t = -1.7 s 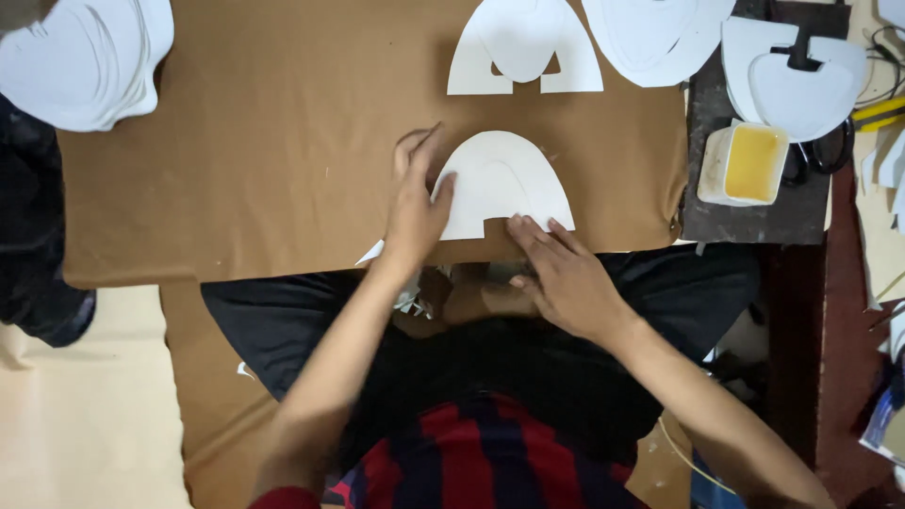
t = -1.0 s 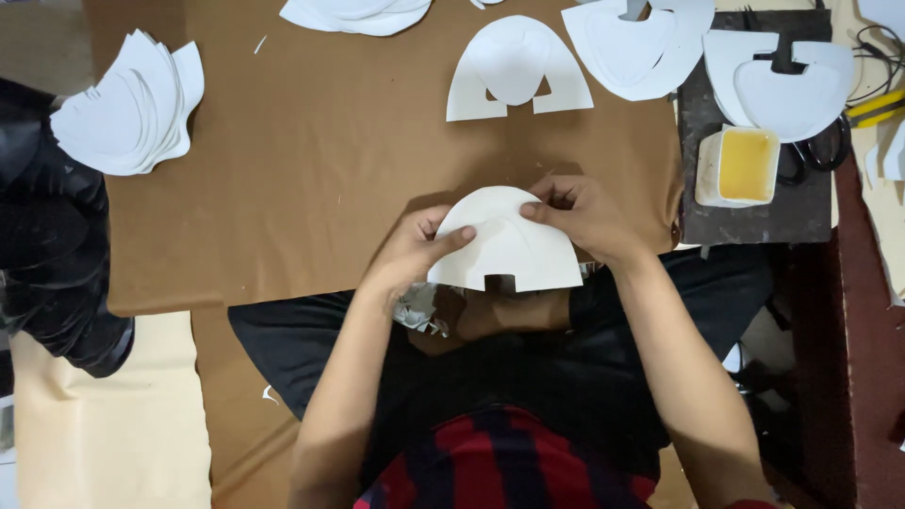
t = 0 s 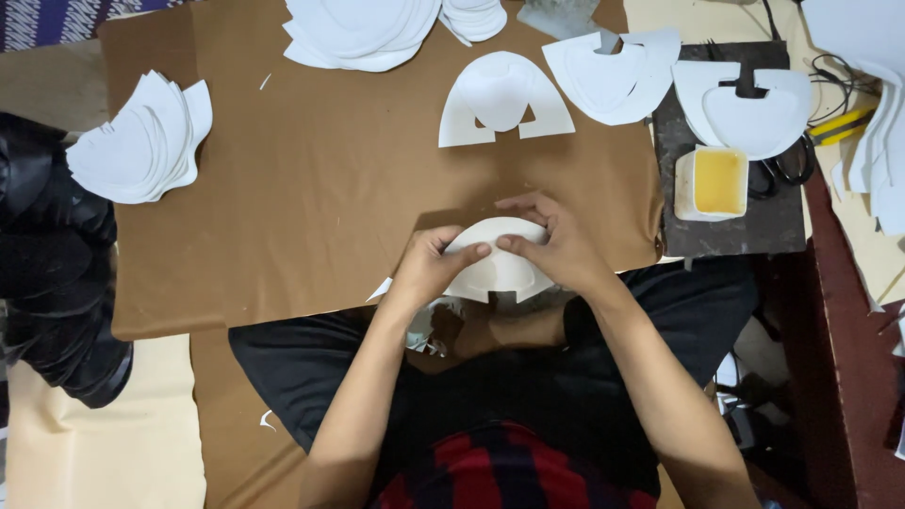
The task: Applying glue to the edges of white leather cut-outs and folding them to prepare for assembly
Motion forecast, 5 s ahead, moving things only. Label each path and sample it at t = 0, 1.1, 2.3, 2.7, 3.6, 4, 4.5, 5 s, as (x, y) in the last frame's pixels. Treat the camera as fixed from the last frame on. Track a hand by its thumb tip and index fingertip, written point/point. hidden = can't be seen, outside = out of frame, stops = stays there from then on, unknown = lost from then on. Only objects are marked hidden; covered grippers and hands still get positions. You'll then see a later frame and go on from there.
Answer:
white notched half-oval leather piece: (499, 260) (494, 228) (500, 252) (507, 277) (509, 285) (508, 280) (520, 262) (524, 277)
left hand: (493, 252)/(480, 254) (491, 269)/(466, 234) (490, 250)/(482, 248) (508, 258)/(499, 256) (503, 289)/(492, 284) (495, 274)/(480, 253) (480, 238)/(491, 246) (484, 257)/(495, 255)
right hand: (489, 239)/(500, 202) (505, 266)/(523, 248) (518, 237)/(528, 249) (510, 258)/(515, 260) (512, 281)/(511, 244) (521, 278)/(516, 259) (546, 252)/(548, 247) (533, 270)/(545, 270)

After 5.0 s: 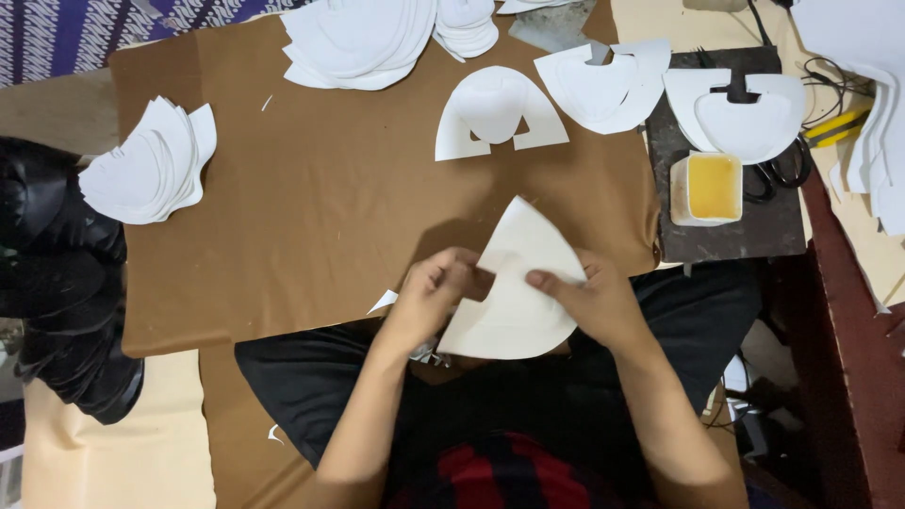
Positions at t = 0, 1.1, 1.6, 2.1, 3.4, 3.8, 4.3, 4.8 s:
white notched half-oval leather piece: (520, 287) (515, 292) (506, 275) (503, 270) (422, 138) (416, 137) (378, 66) (437, 141)
left hand: (480, 269)/(491, 266) (467, 278)/(462, 277) (480, 263)/(474, 270) (503, 298)/(488, 290) (433, 173)/(401, 141) (415, 177)/(394, 131) (387, 126)/(353, 56) (431, 193)/(411, 132)
right hand: (529, 280)/(541, 279) (536, 265)/(539, 274) (523, 283)/(531, 265) (512, 294)/(522, 264) (537, 217)/(543, 222) stops

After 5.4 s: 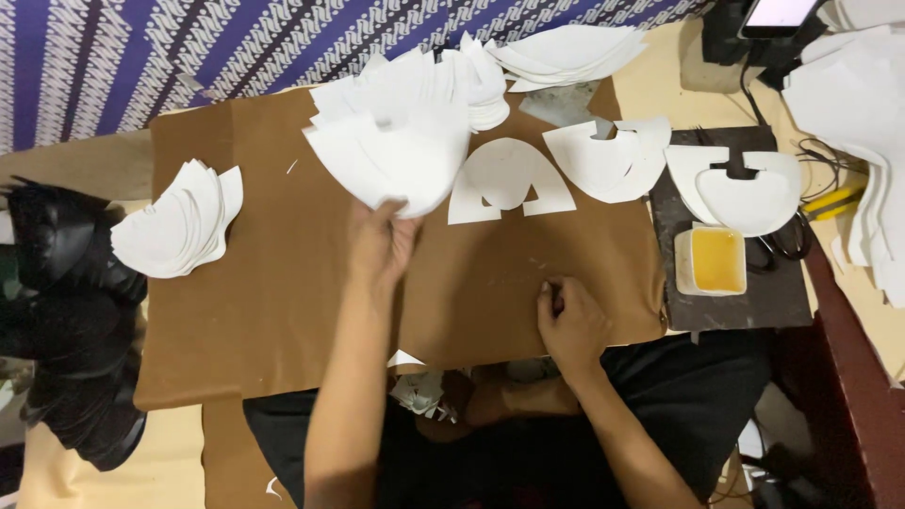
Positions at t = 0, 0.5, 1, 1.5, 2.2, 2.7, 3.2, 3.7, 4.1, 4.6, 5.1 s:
white notched half-oval leather piece: (392, 156) (383, 111) (383, 111) (383, 111) (383, 111) (383, 111) (383, 111) (383, 111) hidden hidden hidden
white U-shaped leather cut-out: (509, 151) (509, 151) (514, 156) (494, 152) (520, 168) (569, 361) (520, 390) (512, 377) (507, 338) (498, 324) (495, 322)
small white shield-shaped leather insert: (505, 182) (505, 182) (503, 181) (500, 181) (519, 315) (512, 300) stops
left hand: (407, 193)/(376, 158) (468, 211)/(458, 199) (474, 213)/(452, 195) (472, 213)/(453, 193) (472, 186)/(462, 171) (483, 298)/(507, 304) (485, 329)/(480, 317) (501, 347)/(485, 333) (494, 334)/(467, 326) stops
right hand: (548, 282)/(553, 285) (547, 283)/(554, 287) (506, 187)/(516, 141) (509, 174)/(510, 164) (526, 309)/(514, 284) (604, 273)/(565, 268) (541, 339)/(568, 300) (531, 354)/(550, 320) (537, 327)/(559, 302) stops

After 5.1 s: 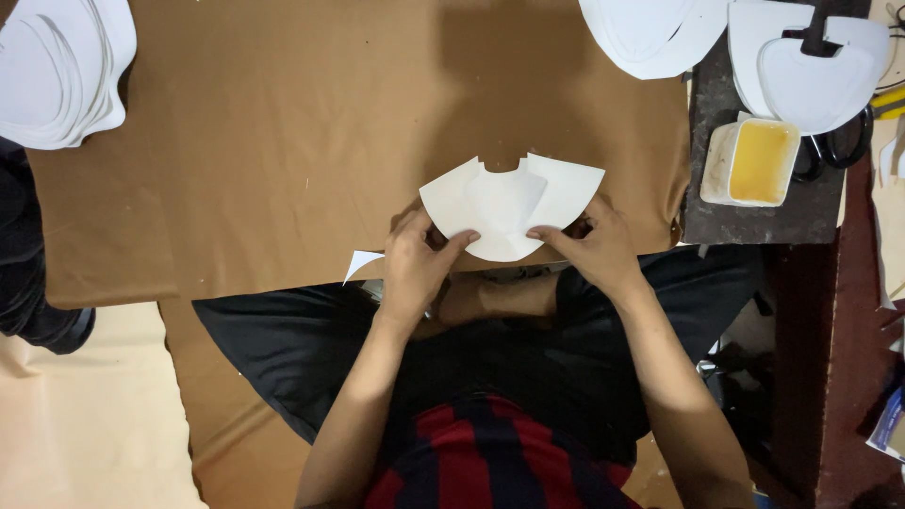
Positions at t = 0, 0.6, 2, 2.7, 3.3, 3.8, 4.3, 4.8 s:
white U-shaped leather cut-out: (503, 246) (503, 246) (501, 232) (498, 231) stops
left hand: (479, 234)/(444, 228) (463, 229)/(397, 176) (531, 264)/(528, 227) (549, 250)/(529, 214) (513, 244)/(520, 217) (514, 256)/(527, 225) (520, 245)/(535, 198) (532, 251)/(539, 209)
right hand: (533, 231)/(556, 208) (526, 226)/(552, 204) (543, 208)/(560, 190) (559, 188)/(563, 165) (581, 243)/(574, 223) (561, 193)/(561, 164) (560, 188)/(556, 150) (538, 160)/(544, 149)

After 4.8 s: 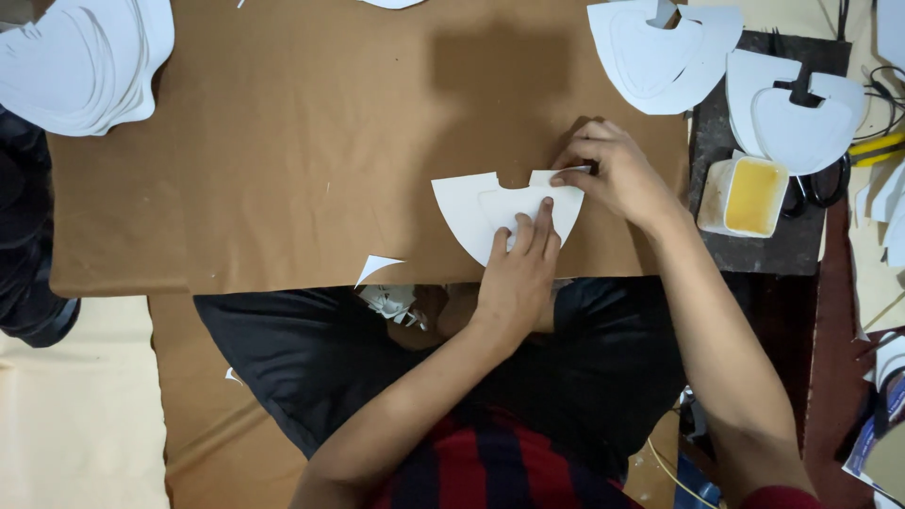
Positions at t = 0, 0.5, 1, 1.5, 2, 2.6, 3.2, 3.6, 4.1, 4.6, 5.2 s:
white U-shaped leather cut-out: (503, 246) (501, 247) (502, 247) (454, 220) (453, 222) (510, 164) stops
small white shield-shaped leather insert: (515, 211) (515, 211) (515, 214) (495, 229) (493, 230) (509, 204) stops
left hand: (539, 266)/(547, 227) (545, 255)/(550, 227) (544, 257)/(545, 222) (501, 259)/(500, 236) (508, 270)/(504, 237) (521, 244)/(524, 217) (514, 251)/(526, 207) (486, 216)/(506, 179) (496, 214)/(521, 180) (492, 211)/(517, 177) (509, 217)/(531, 192)
right hand: (551, 181)/(557, 171) (539, 179)/(557, 153) (532, 188)/(553, 152) (498, 305)/(508, 281) (482, 187)/(494, 153) (548, 203)/(559, 185) (531, 173)/(537, 162) (539, 188)/(542, 195) (543, 186)/(548, 192) (548, 196)/(563, 188) (559, 229)/(574, 206)

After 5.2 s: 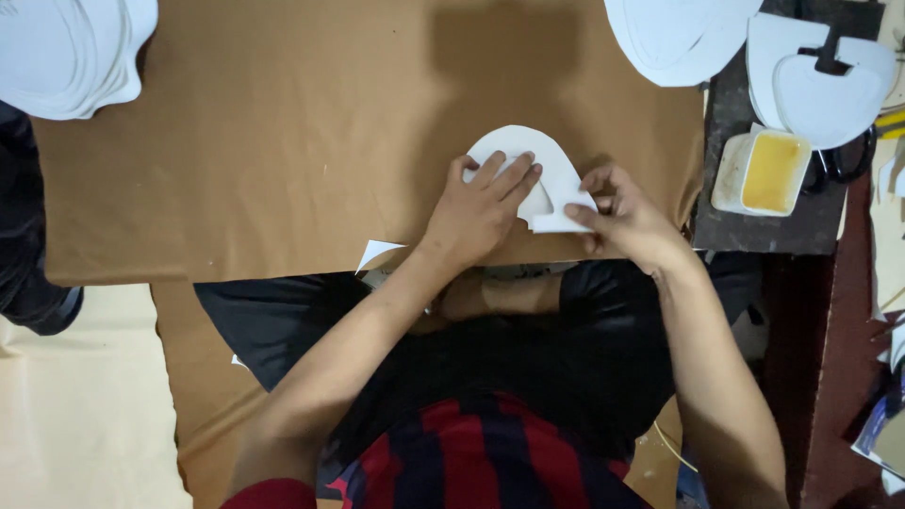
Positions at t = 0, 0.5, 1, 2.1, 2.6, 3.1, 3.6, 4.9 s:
white U-shaped leather cut-out: (518, 140) (518, 143) (522, 143) (526, 148) (525, 149) (529, 197) (523, 229) (522, 244)
small white shield-shaped leather insert: (520, 191) (520, 191) (520, 191) (515, 191) (514, 188) (522, 242) (537, 173) (523, 202)
left hand: (514, 198)/(537, 172) (515, 206)/(539, 197) (522, 218)/(543, 205) (479, 156)/(497, 131) (477, 184)/(459, 170) (512, 230)/(497, 241) (505, 210)/(492, 172) (511, 231)/(503, 180)
right hand: (565, 210)/(581, 185) (563, 216)/(571, 207) (543, 233)/(542, 214) (510, 291)/(519, 234) (549, 197)/(594, 156) (545, 225)/(551, 207) (540, 210)/(572, 197) (535, 228)/(541, 179)

